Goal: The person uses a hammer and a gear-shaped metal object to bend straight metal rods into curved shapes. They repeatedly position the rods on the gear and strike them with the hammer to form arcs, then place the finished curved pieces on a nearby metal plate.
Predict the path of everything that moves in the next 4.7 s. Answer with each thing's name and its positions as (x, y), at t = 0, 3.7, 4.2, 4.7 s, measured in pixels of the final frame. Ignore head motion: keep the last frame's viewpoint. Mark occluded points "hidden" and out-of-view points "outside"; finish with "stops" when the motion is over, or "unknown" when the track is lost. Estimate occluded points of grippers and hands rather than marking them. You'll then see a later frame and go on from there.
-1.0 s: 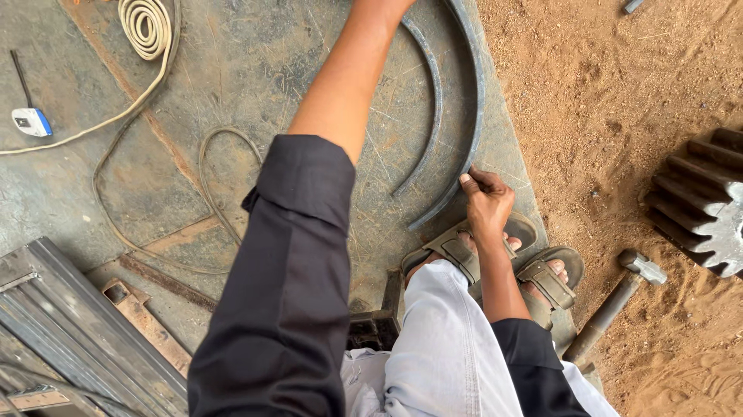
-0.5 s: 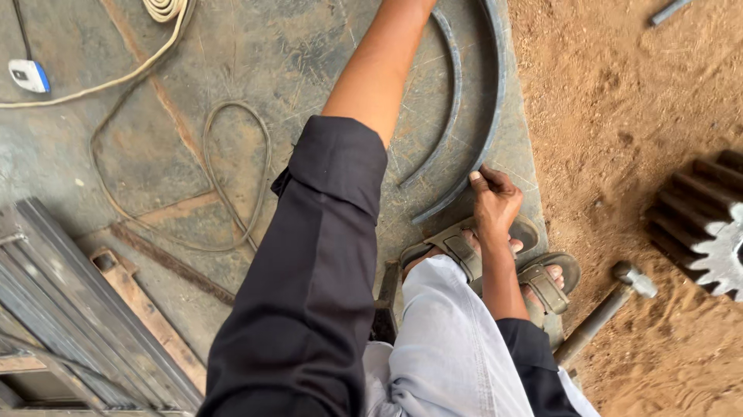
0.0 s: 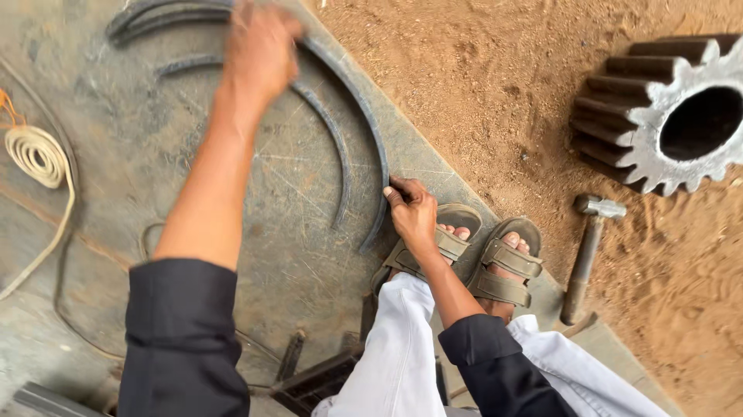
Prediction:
long curved metal rod: (323, 56) (370, 74) (346, 52) (287, 25)

